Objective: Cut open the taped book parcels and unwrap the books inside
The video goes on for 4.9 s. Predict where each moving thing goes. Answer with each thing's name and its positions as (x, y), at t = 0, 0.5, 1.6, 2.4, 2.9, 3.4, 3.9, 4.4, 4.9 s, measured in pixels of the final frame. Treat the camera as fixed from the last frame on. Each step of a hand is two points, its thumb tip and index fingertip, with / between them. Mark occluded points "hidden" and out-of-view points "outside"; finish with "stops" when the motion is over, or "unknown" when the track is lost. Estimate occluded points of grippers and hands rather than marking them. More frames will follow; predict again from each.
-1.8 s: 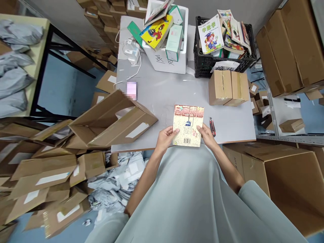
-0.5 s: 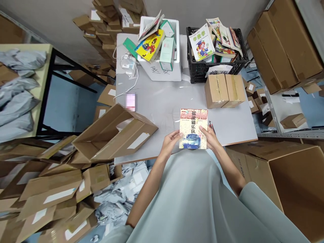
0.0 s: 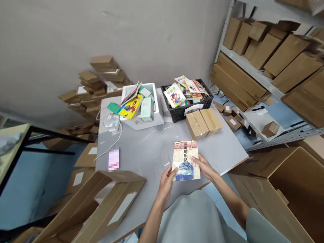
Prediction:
cream paperback book: (186, 160) (193, 137) (195, 90) stops
large open cardboard box: (91, 209) (91, 209) (91, 209) (104, 207) hidden hidden hidden hidden hidden
left hand: (179, 168)/(180, 165) (188, 141)/(187, 138) (162, 187)/(162, 185) outside unknown
right hand: (191, 158)/(189, 155) (202, 141)/(198, 136) (182, 157)/(183, 157) (117, 192)/(124, 186) unknown

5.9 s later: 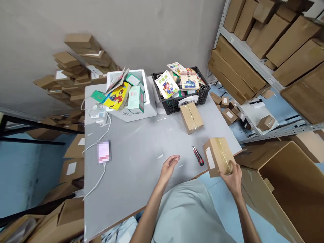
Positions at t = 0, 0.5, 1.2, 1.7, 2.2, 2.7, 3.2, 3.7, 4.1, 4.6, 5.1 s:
long taped cardboard parcel: (219, 156) (155, 168) (152, 168) (160, 168) (158, 164) (160, 169) (162, 172) (160, 168) (161, 165) (159, 161) (157, 168)
left hand: (179, 158)/(179, 158) (139, 175)/(140, 170) (144, 175)/(137, 168) (148, 170)/(147, 167) (155, 185)/(151, 179) (143, 178)/(145, 175) unknown
right hand: (219, 170)/(228, 161) (173, 182)/(167, 162) (171, 174)/(170, 158) (173, 156)/(174, 155) (176, 171)/(176, 161) (175, 161)/(178, 160) (181, 163)/(180, 160) (176, 168)/(177, 163) (174, 156)/(176, 154) (172, 167)/(174, 161) (171, 159)/(175, 157)

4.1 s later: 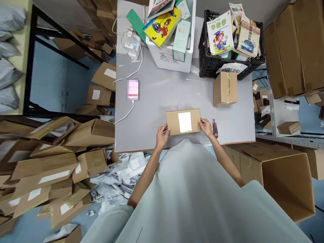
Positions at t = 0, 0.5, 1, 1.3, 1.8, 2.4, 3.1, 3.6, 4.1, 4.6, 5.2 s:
small taped cardboard parcel: (225, 88) (225, 88) (225, 88) (225, 88) (227, 88) (213, 87) (210, 83) stops
red and black utility knife: (215, 128) (215, 128) (215, 128) (215, 128) (215, 128) hidden hidden (214, 127) (197, 125) (170, 122) (169, 123)
left hand: (170, 127)/(168, 124) (170, 129)/(171, 129) (165, 123)/(164, 122) (164, 123)/(162, 120) (197, 116)/(197, 110) (195, 116)/(198, 114) (197, 116)/(200, 113) (199, 117)/(200, 112) (176, 129)/(166, 111) stops
right hand: (198, 119)/(197, 118) (194, 128)/(194, 124) (195, 121)/(198, 121) (194, 121)/(196, 121) (213, 102)/(226, 97) (205, 99)/(218, 91) (203, 94)/(215, 90) (213, 128)/(215, 127) (199, 130)/(201, 123) (180, 122)/(174, 118) (175, 124)/(170, 120)

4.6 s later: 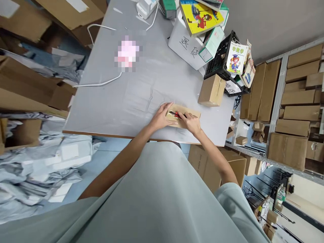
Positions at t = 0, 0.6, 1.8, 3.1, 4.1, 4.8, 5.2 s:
red and black utility knife: (177, 115) (178, 116) (196, 148) (179, 128) (173, 124) (178, 131) (175, 129)
left hand: (177, 123)/(172, 102) (177, 123)/(172, 102) (188, 133)/(198, 115) (173, 110)/(169, 106) (171, 110)/(170, 107) stops
right hand: (184, 118)/(177, 111) (181, 119)/(174, 113) (197, 140)/(194, 145) (178, 132)/(179, 122) (174, 131)/(174, 120) (178, 138)/(178, 127) (178, 136)/(175, 125)

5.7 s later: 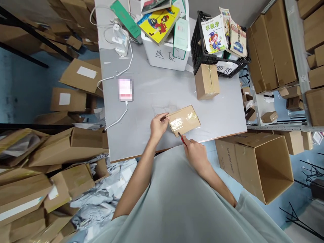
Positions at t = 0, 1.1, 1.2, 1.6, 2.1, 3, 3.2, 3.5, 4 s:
long taped cardboard parcel: (183, 121) (181, 117) (181, 117) (183, 120) (185, 122) (201, 117) (200, 119) (191, 120) (192, 121)
red and black utility knife: (183, 140) (197, 117) (197, 117) (200, 123) (206, 139) (225, 127) (223, 122) (213, 120) (191, 124)
left hand: (168, 117)/(169, 113) (194, 121)/(194, 115) (193, 121)/(194, 115) (193, 122)/(195, 118) (193, 124)/(195, 119) (199, 130)/(201, 105) (189, 134)/(186, 112) (182, 134)/(176, 120) (180, 129)/(179, 130)
right hand: (187, 145)/(184, 135) (199, 122)/(197, 112) (200, 123)/(197, 113) (204, 130)/(201, 121) (209, 144)/(208, 136) (226, 130)/(225, 126) (223, 124)/(220, 121) (214, 121)/(211, 120) (194, 125)/(192, 124)

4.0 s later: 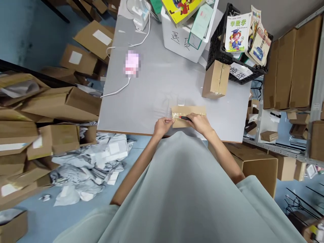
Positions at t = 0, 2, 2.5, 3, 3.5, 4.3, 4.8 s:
long taped cardboard parcel: (188, 116) (188, 120) (187, 119) (197, 116) (185, 119) stops
red and black utility knife: (185, 118) (224, 128) (215, 136) (215, 130) (195, 126) (174, 126) (175, 131)
left hand: (173, 121)/(172, 122) (174, 119)/(168, 110) (201, 131)/(211, 114) (192, 130)/(192, 102) (173, 112)/(172, 108) (172, 115)/(174, 111) (171, 116)/(174, 112)
right hand: (188, 120)/(186, 119) (227, 130)/(224, 129) (215, 139)/(214, 135) (215, 131)/(212, 129) (195, 129)/(193, 123) (176, 133)/(178, 125) (177, 138)/(179, 130)

